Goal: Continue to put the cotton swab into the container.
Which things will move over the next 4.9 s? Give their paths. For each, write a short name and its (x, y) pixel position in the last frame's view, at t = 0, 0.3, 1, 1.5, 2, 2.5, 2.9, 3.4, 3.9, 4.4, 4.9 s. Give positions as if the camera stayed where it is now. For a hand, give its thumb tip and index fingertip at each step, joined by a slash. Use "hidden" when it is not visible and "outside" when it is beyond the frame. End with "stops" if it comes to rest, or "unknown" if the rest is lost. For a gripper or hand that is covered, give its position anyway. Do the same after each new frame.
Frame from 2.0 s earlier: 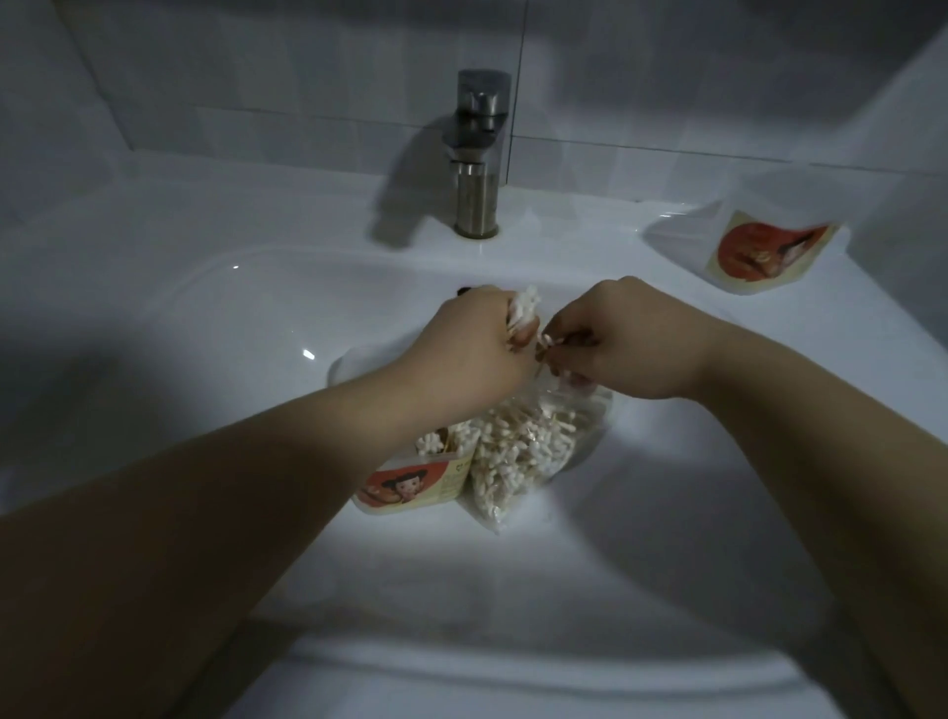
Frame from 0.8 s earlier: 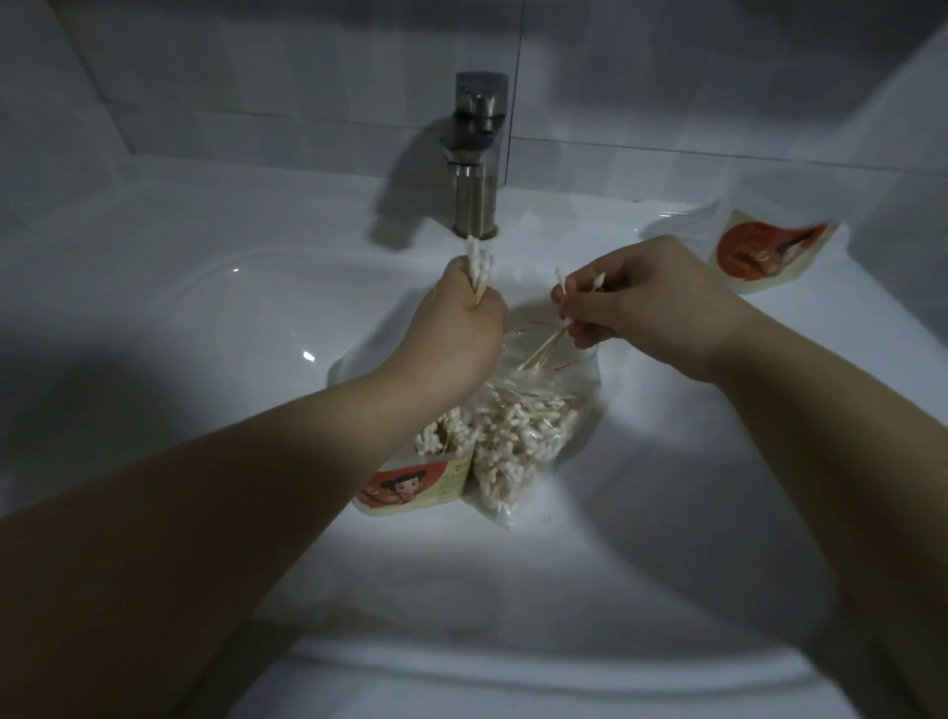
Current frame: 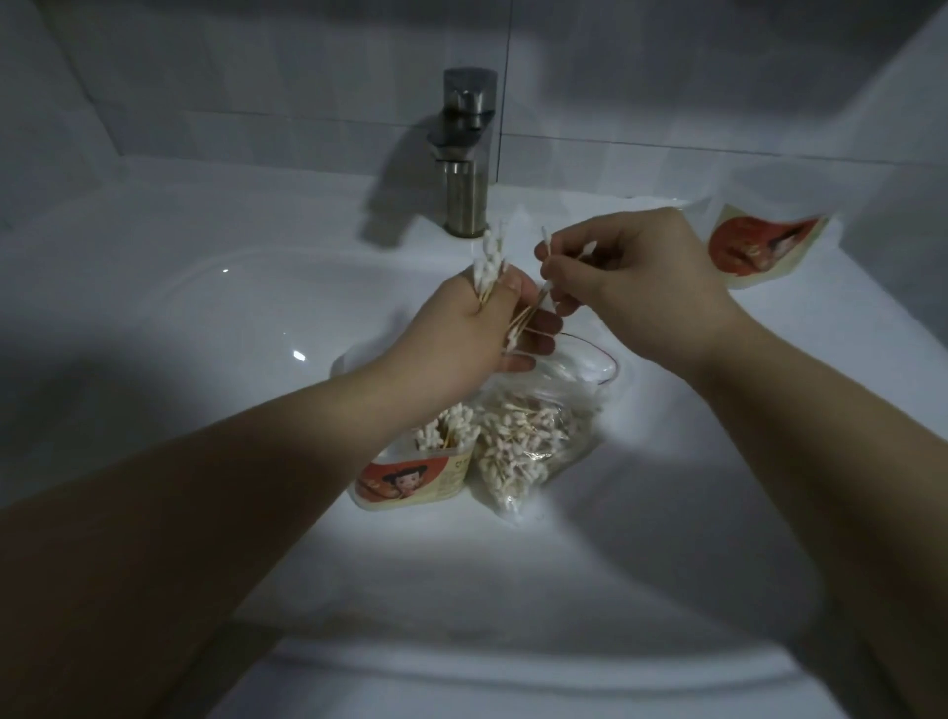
bundle of cotton swabs: (487, 274) (500, 276) (487, 280) (457, 261) (479, 297) (477, 292) (486, 316) (482, 302) (452, 318) (485, 324) (495, 322)
clear plastic bag of cotton swabs: (533, 426) (533, 426) (533, 426) (533, 426) (533, 426) (533, 426) (533, 426) (533, 426) (528, 427) (525, 431) (525, 447)
small pinch of cotton swabs: (538, 297) (543, 275) (563, 297) (557, 284) (527, 328) hidden hidden hidden hidden hidden hidden
left hand: (510, 276)/(538, 308) (524, 270)/(530, 300) (524, 272)/(533, 301) (474, 258)/(498, 290) (508, 275)/(530, 305) (521, 281)/(527, 299) (524, 312)/(532, 326) (524, 325)/(531, 334) (495, 271)/(485, 314) (519, 350)/(494, 360) (524, 363)/(509, 356)
right hand: (550, 258)/(541, 261) (543, 268)/(544, 278) (522, 307)/(528, 319) (544, 282)/(534, 268) (538, 250)/(517, 298) (473, 378)/(486, 226) (477, 398)/(472, 233) (461, 389)/(459, 265) (549, 336)/(522, 342) (515, 353)/(571, 382) (534, 386)/(557, 401)

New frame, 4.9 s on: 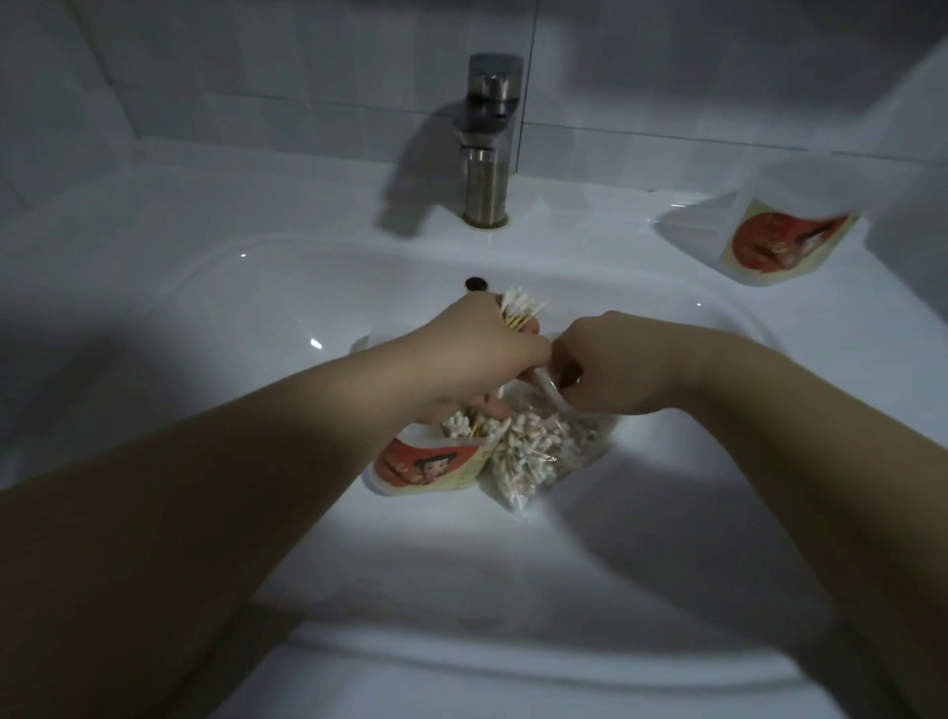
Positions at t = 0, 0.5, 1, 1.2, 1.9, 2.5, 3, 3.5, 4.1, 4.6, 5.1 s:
bundle of cotton swabs: (515, 314) (515, 313) (501, 304) (512, 325) (507, 273) (507, 280) (509, 271) (516, 277) (507, 287) (475, 264) (486, 257)
clear plastic bag of cotton swabs: (545, 440) (553, 436) (551, 396) (552, 411) (563, 400) stops
small pinch of cotton swabs: hidden hidden (566, 323) (559, 326) (571, 288) (584, 263) (561, 275) (582, 287) (577, 287) (564, 284) (586, 255)
left hand: (543, 356)/(529, 349) (538, 348)/(526, 352) (533, 327)/(512, 341) (520, 356)/(503, 373) (539, 290)/(530, 310) (570, 283)/(552, 303) (543, 307)/(545, 306) (529, 300)/(551, 262) (556, 301)/(543, 321) (525, 279)/(519, 288) (535, 249)/(502, 297)
right hand: (552, 379)/(576, 396) (564, 368)/(593, 387) (577, 312)/(575, 324) (565, 317)/(561, 329) (577, 274)/(583, 296) (591, 249)/(587, 271) (572, 262)/(571, 288) (593, 262)/(592, 290) (583, 279)/(580, 298) (560, 270)/(564, 297) (589, 229)/(581, 251)

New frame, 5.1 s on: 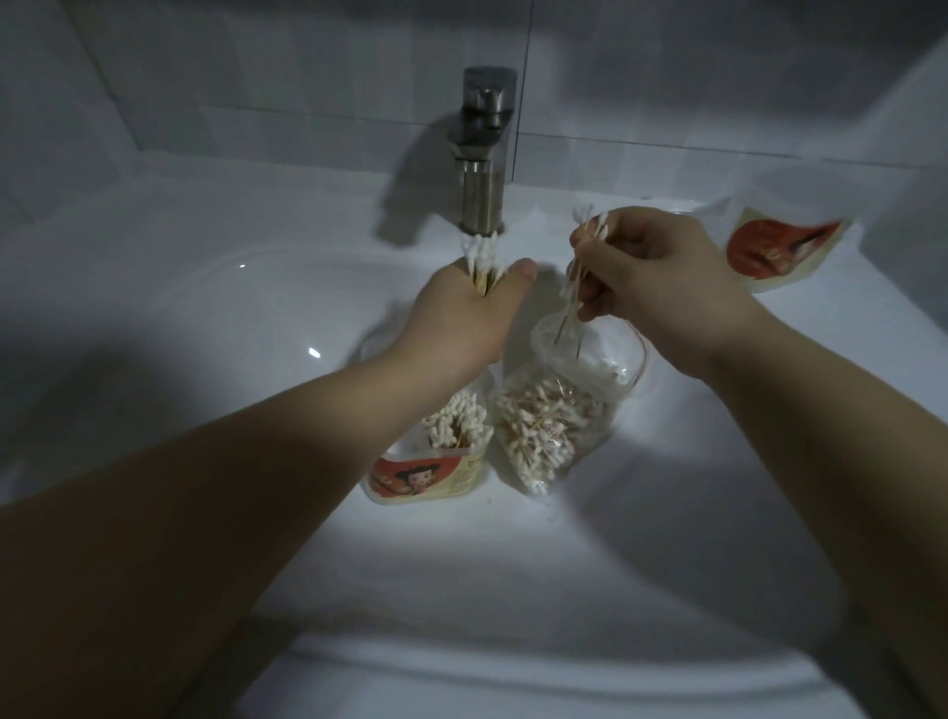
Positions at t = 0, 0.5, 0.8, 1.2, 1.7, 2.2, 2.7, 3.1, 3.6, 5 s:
bundle of cotton swabs: (481, 267) (499, 278) (511, 279) (500, 281) (522, 295) (516, 295) (506, 283) (522, 298) (507, 291) (493, 304)
small pinch of cotton swabs: (581, 264) (603, 242) (575, 259) (579, 259) (569, 259) (568, 251) (553, 256) (547, 272) hidden hidden
left hand: (530, 258)/(497, 306) (550, 278)/(553, 288) (539, 302)/(557, 311) (541, 278)/(542, 318) (553, 311)/(568, 325) (557, 299)/(542, 335) (557, 293)/(540, 317) (552, 298)/(552, 346) (522, 305)/(540, 325) (542, 298)/(552, 308)
right hand: (582, 238)/(575, 260) (602, 217)/(590, 227) (574, 235)/(561, 245) (580, 236)/(569, 250) (573, 253)/(563, 265) (569, 246)/(565, 273) (548, 280)/(556, 293) (549, 296)/(548, 316) (557, 311)/(558, 293) (489, 381)/(485, 253)

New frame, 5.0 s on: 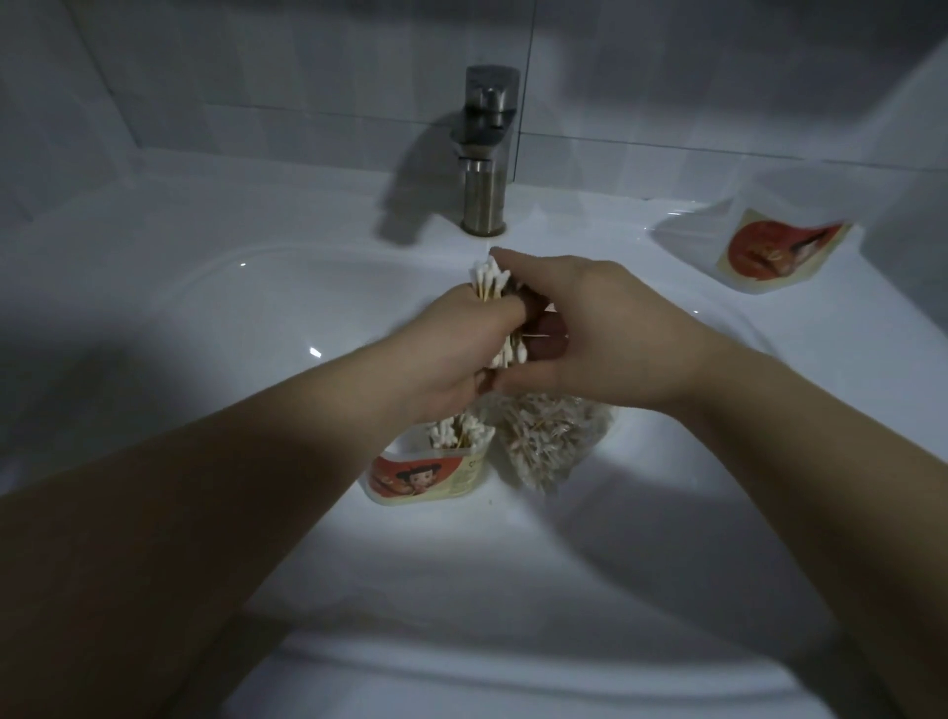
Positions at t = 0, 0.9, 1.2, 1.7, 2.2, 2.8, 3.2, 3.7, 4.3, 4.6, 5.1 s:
bundle of cotton swabs: (495, 304) (506, 310) (509, 309) (500, 310) (504, 263) (499, 296) (518, 297) (492, 291) (517, 294) (520, 296) (484, 281)
small pinch of cotton swabs: hidden hidden hidden (564, 354) (570, 331) (551, 335) (557, 307) (566, 301) (550, 303) stops
left hand: (544, 298)/(555, 308) (560, 357)/(538, 338) (544, 359)/(536, 334) (521, 356)/(517, 343) (529, 287)/(551, 270) (548, 320)/(540, 304) (545, 328)/(555, 320) (533, 314)/(500, 327) (542, 322)/(541, 333) (540, 323)/(545, 326) (514, 300)/(518, 325)
right hand: (491, 381)/(487, 253) (553, 388)/(574, 404) (579, 389)/(587, 406) (558, 360)/(544, 370) (564, 323)/(558, 328) (564, 304)/(563, 304) (563, 298)/(559, 294) (591, 285)/(591, 278) (562, 299)/(552, 296) (569, 292)/(563, 287) (588, 280)/(581, 276)

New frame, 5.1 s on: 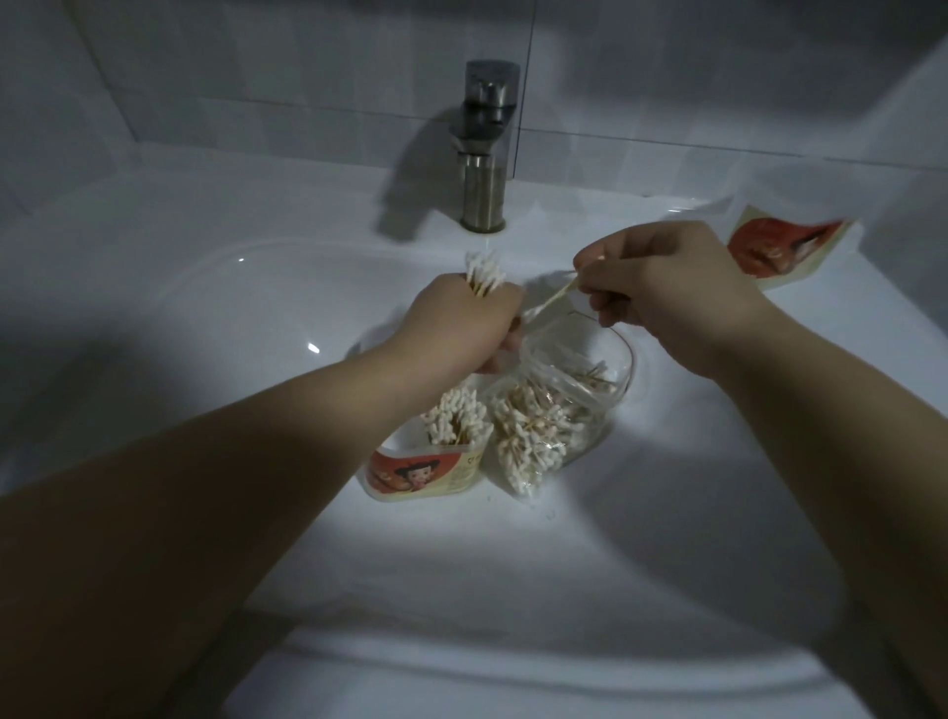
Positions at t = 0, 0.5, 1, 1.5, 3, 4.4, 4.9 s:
bundle of cotton swabs: (483, 277) (504, 277) (503, 286) (514, 301) (537, 307) (474, 270) (497, 281)
small pinch of cotton swabs: (552, 299) (573, 283) (538, 311) hidden hidden hidden hidden
small pinch of cotton swabs: hidden hidden hidden hidden (592, 341) (557, 297) (533, 324)
left hand: (513, 296)/(517, 321) (548, 295)/(525, 296) (539, 269)/(564, 298) (555, 301)/(564, 328) (564, 332)/(564, 336) (510, 257)/(513, 304) (543, 265)/(544, 308)
right hand: (587, 276)/(580, 272) (558, 292)/(547, 290) (549, 256)/(552, 306) (554, 272)/(529, 249) (579, 314)/(565, 319) (579, 259)/(575, 256) (551, 291)/(537, 281)

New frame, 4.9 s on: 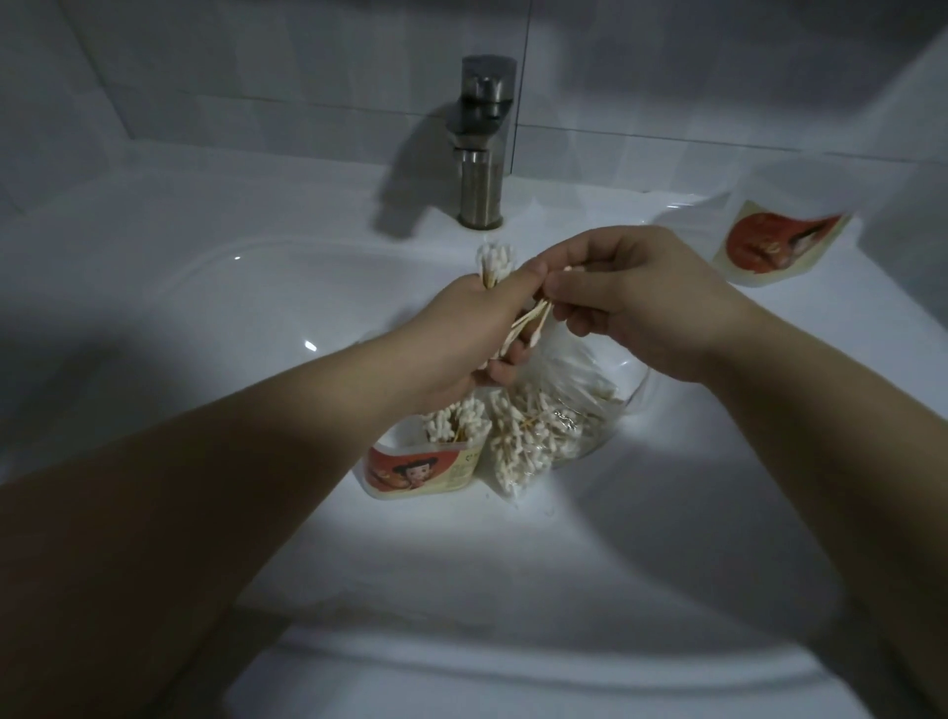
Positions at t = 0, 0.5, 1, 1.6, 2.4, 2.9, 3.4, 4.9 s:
bundle of cotton swabs: (495, 277) (487, 271) (511, 292) (497, 298) (489, 277) (484, 274) (494, 276) (501, 283)
small pinch of cotton swabs: (530, 320) (560, 302) hidden hidden hidden hidden hidden hidden
small pinch of cotton swabs: hidden hidden hidden hidden hidden hidden (581, 325) (559, 302)
left hand: (541, 261)/(541, 304) (534, 263)/(515, 314) (555, 309)/(558, 317) (541, 288)/(542, 315) (528, 267)/(530, 288) (522, 260)/(529, 296) (528, 264)/(540, 300) (545, 322)/(539, 301)
right hand: (548, 287)/(535, 278) (580, 271)/(579, 260) (555, 281)/(516, 287) (587, 302)/(529, 268) (580, 401)/(558, 393) (576, 371)/(574, 387) (576, 325)/(562, 330) (575, 275)/(568, 267)

